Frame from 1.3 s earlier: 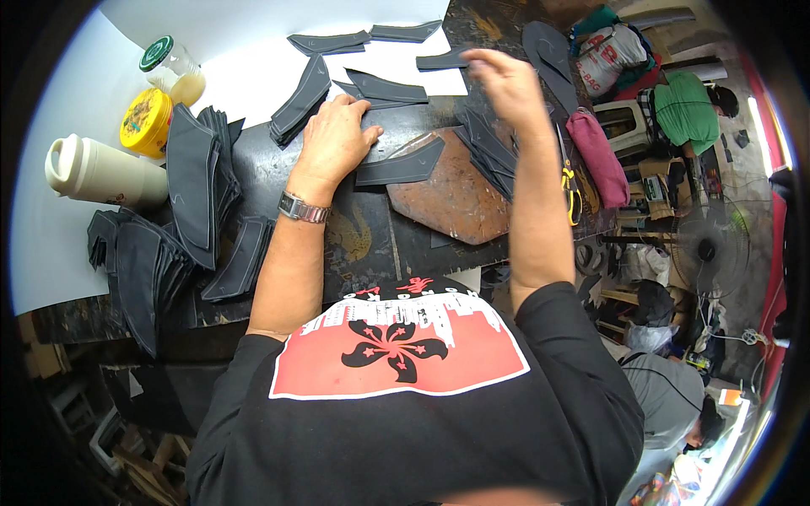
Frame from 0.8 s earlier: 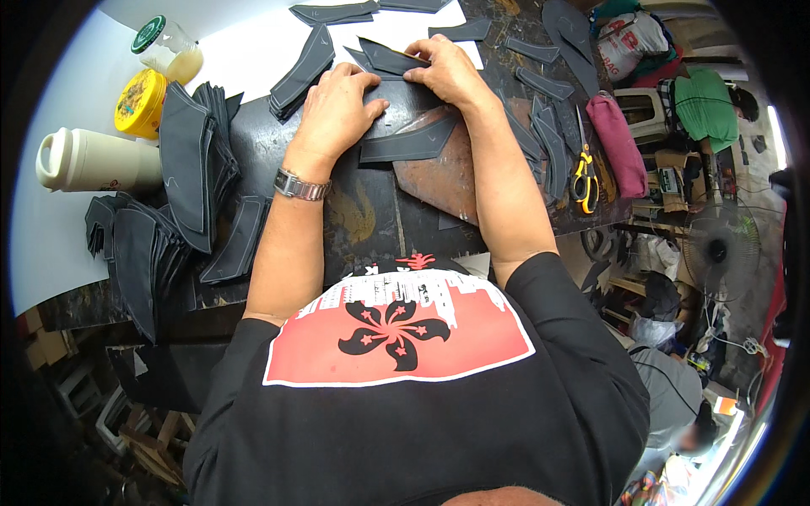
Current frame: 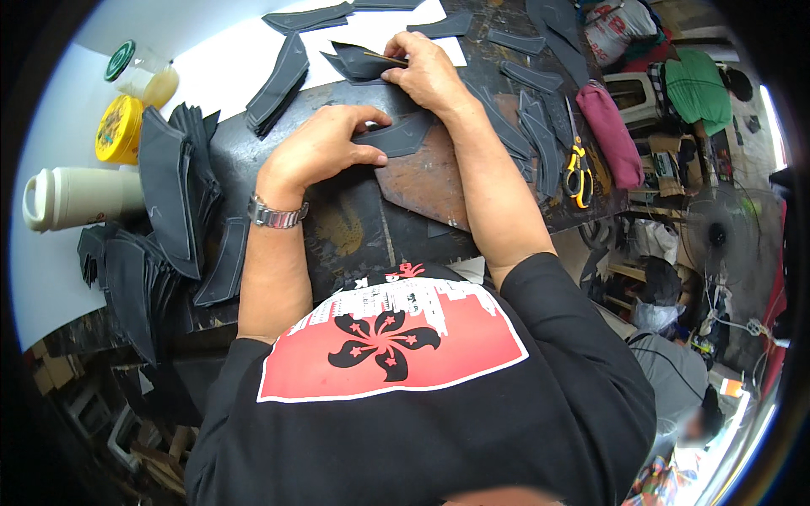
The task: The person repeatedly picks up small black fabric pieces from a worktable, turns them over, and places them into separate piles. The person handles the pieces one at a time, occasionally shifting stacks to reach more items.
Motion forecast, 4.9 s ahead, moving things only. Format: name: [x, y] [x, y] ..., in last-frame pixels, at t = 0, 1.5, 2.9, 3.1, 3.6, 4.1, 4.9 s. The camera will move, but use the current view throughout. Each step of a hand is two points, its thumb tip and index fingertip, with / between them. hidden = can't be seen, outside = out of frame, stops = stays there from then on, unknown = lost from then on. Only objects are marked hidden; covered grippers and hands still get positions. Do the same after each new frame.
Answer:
black curved fabric piece marked L: [396, 137] [375, 160] stops
black curved fabric piece: [346, 70] [341, 114] [393, 111] stops
black curved fabric piece: [442, 27] [442, 27] [442, 27] [442, 27] [442, 27] [442, 27] [423, 23]
left hand: [380, 159]/[380, 123] [357, 126]/[350, 105] [366, 122]/[359, 88] [367, 125]/[360, 86] [369, 128]/[360, 85] [376, 128]/[365, 84] [377, 125]/[365, 83]
right hand: [384, 74]/[387, 54] [407, 65]/[394, 51] [405, 71]/[407, 51] [402, 79]/[403, 61] [402, 65]/[401, 58] [464, 19]/[466, 7] [439, 25]/[424, 12]

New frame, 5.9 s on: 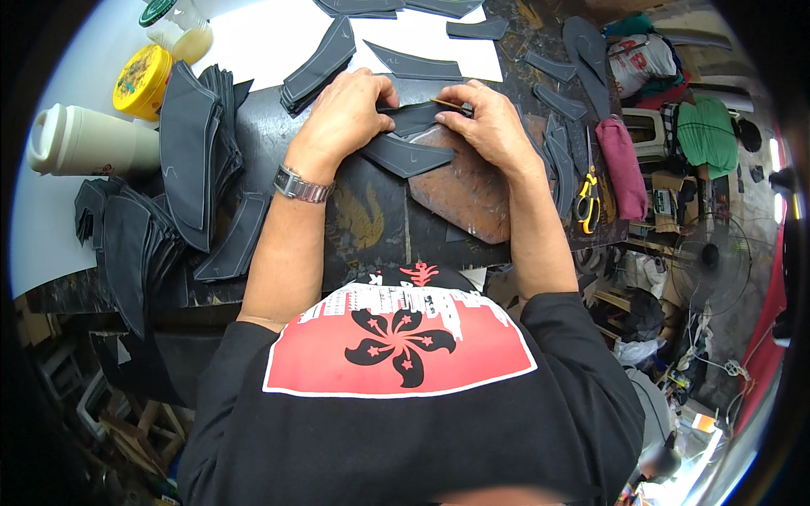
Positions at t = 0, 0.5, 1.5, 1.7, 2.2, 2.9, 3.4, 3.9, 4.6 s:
black curved fabric piece: [411, 119] [415, 99] [422, 105] [422, 105] [420, 107] stops
left hand: [388, 122]/[387, 101] [393, 88]/[394, 75] [386, 90]/[387, 81] [383, 93]/[383, 82] [385, 92]/[385, 85] [379, 85]/[383, 80] [383, 94]/[384, 85] [386, 98]/[384, 91] [387, 100]/[383, 94]
right hand: [441, 118]/[444, 98] [449, 104]/[451, 89] [469, 99]/[467, 83] [541, 67]/[541, 53] [552, 73]/[544, 57] [546, 66]/[544, 56] [550, 63]/[550, 57] [558, 79]/[555, 65] [555, 76]/[555, 67]

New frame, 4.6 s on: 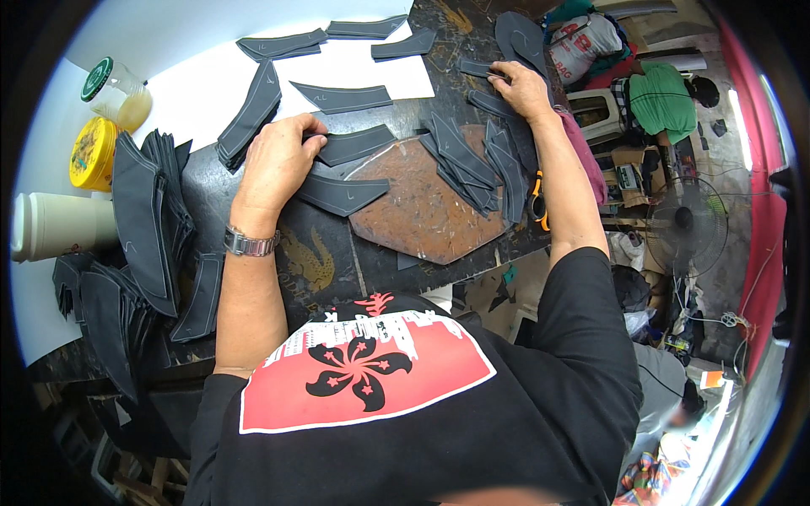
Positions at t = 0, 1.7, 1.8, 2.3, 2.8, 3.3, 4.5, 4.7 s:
small stack of black fabric pieces: [478, 70] [476, 66] [476, 66] [484, 62] [329, 96] [328, 89] [337, 87] [343, 86]
left hand: [321, 138]/[317, 131] [322, 142]/[319, 136] [323, 143]/[319, 136] [327, 136]/[321, 122] [343, 115]/[358, 99] [313, 96]/[323, 74] [322, 104]/[341, 93] [326, 109]/[341, 93]
right hand: [492, 77]/[492, 68] [482, 79]/[480, 61] [481, 78]/[479, 60] [475, 73]/[482, 65] [339, 108]/[331, 88] [369, 87]/[374, 75] [430, 48]/[432, 36] [391, 78]/[386, 56]

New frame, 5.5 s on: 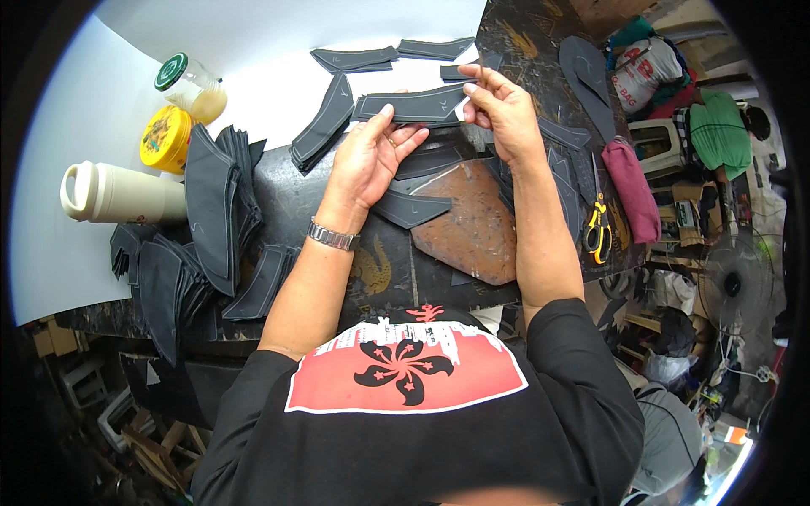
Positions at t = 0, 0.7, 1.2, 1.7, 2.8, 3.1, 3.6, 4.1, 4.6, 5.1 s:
black curved fabric piece marked XL: [434, 120] [434, 120] [434, 120] [434, 120] [434, 120] [434, 120] [434, 120] [408, 116] stops
small stack of black fabric pieces: [411, 105] [407, 99] [503, 84] [517, 92] [504, 105] stops
left hand: [385, 106]/[407, 97] [376, 104]/[395, 92] [387, 106]/[393, 91] [386, 109]/[392, 95] [388, 112]/[393, 100] [385, 108]/[391, 94] [394, 134]/[393, 115] [400, 147]/[395, 131] [404, 155]/[397, 129] [406, 153]/[399, 129]
right hand: [464, 86]/[459, 69] [445, 94]/[441, 87] [518, 73]/[522, 66] [536, 85]/[546, 70] [510, 110]/[507, 88] [506, 107]/[501, 83] [491, 88]/[494, 73] [443, 123]/[441, 104] [443, 122]/[438, 104] [547, 59]/[532, 50]

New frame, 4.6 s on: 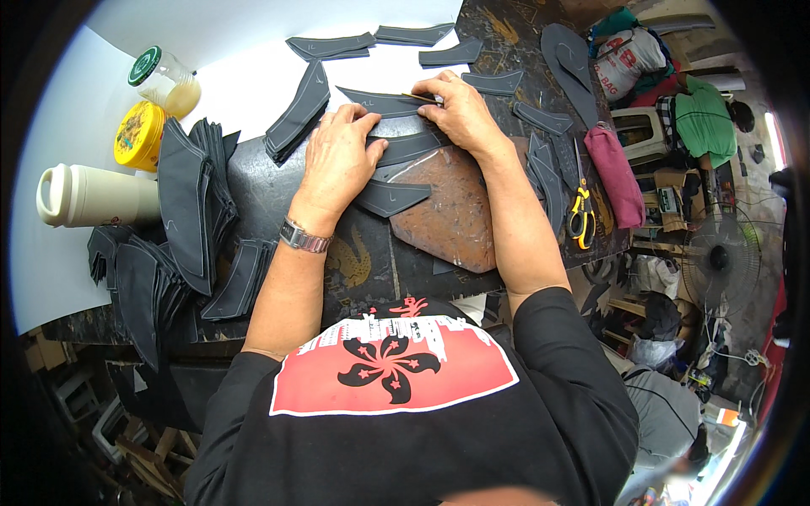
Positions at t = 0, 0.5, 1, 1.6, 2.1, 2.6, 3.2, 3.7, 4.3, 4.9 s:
small stack of black fabric pieces: [494, 83] [494, 83] [476, 84] [476, 86] hidden hidden hidden hidden hidden hidden
black curved fabric piece: [452, 54] [452, 54] [452, 54] [452, 54] [432, 57] stops
black curved fabric piece: [415, 34] [415, 34] [415, 34] [415, 34] [415, 34] [418, 36] [407, 48] [416, 48] [403, 33] [433, 34]
black curved fabric piece: [330, 46] [330, 46] [330, 46] [330, 46] [330, 46] [330, 46] [357, 43] [350, 56] [333, 58] [327, 56]
left hand: [381, 143]/[374, 117] [384, 141]/[376, 116] [385, 139]/[377, 117] [385, 138]/[377, 114] [387, 140]/[379, 116] [381, 71]/[377, 48] [339, 58]/[350, 39] [328, 58]/[342, 37] [468, 223]/[472, 210] [458, 232]/[462, 221]
right hand: [421, 109]/[416, 90] [529, 44]/[515, 34] [489, 83]/[483, 67] [486, 83]/[482, 72] [449, 52]/[447, 45] [436, 36]/[434, 29] [414, 44]/[410, 38] [425, 43]/[421, 37] [412, 31]/[407, 19] [358, 58]/[357, 44]

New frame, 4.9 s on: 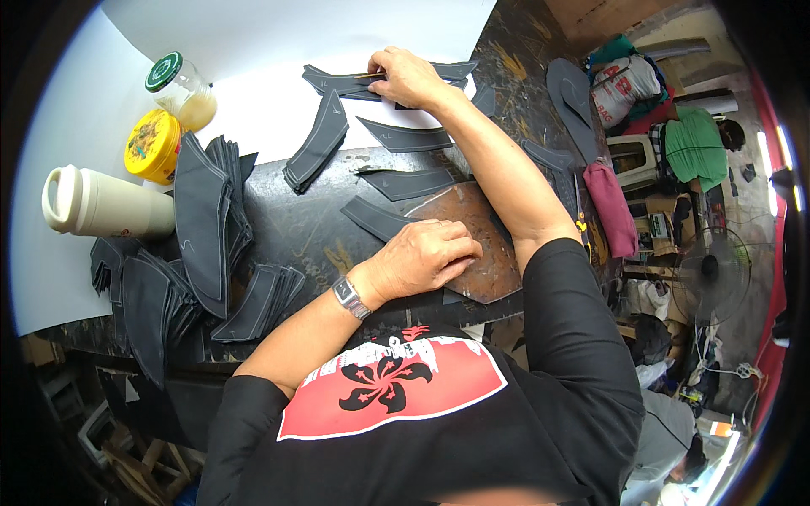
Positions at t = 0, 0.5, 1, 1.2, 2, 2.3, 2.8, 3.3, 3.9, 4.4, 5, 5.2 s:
black curved fabric piece: [453, 70] [453, 70] [453, 70] [453, 70] [453, 70] [453, 70] [453, 70] [438, 69] [433, 66] [432, 70] [431, 77] [430, 79]
black curved fabric piece: [405, 104] [405, 104] [405, 104] [405, 104] [405, 104] [405, 104] [405, 104] [405, 104] [405, 104] [423, 98] [409, 99] [397, 143]
right hand: [373, 87]/[372, 72] [369, 73]/[372, 68] [371, 76]/[373, 74] [375, 78]/[377, 76] [377, 84]/[371, 73] [371, 83]/[363, 72] [363, 89]/[360, 76] [472, 72]/[470, 67] [450, 75]/[444, 60] [446, 98]/[440, 86] [425, 104]/[422, 93] [413, 135]/[413, 131]

